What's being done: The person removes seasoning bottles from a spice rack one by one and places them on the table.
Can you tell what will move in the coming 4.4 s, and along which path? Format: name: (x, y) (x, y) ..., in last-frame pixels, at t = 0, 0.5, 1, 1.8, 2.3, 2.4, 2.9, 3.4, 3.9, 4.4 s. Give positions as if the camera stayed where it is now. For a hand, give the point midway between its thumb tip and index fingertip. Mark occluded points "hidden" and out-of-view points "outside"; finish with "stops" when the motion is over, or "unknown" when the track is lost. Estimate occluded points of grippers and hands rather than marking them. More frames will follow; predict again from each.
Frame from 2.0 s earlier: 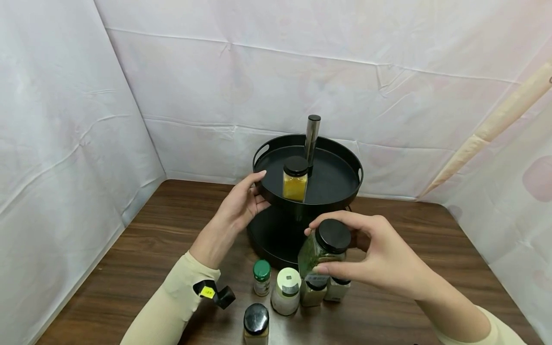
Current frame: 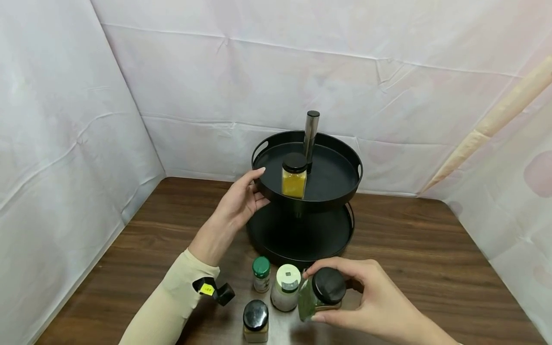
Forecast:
black-lidded jar of green herbs: (322, 294) (309, 311) (305, 316) (296, 323) stops
right hand: (312, 295) (298, 310) (293, 318) (284, 327) (283, 328) (283, 328) (283, 328) (282, 329) (283, 329) (286, 326)

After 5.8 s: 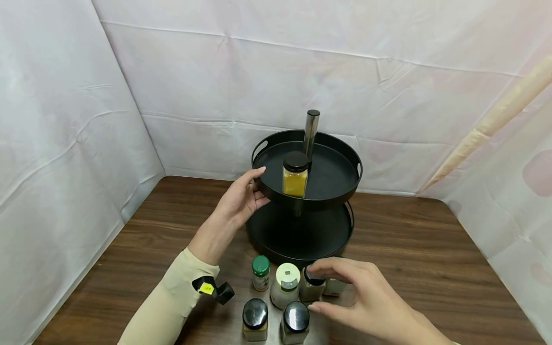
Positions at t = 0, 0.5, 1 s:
right hand: (310, 291) (318, 268) (317, 255)

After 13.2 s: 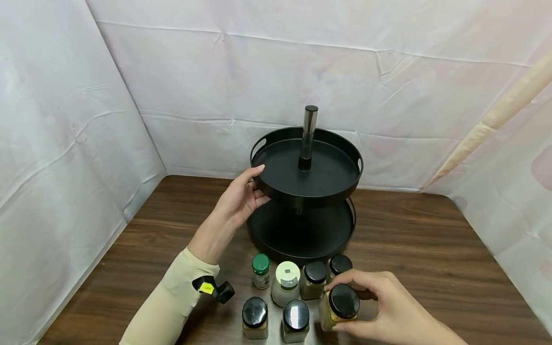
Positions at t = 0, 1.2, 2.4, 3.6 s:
right hand: (333, 310) (325, 319) (322, 320) unknown

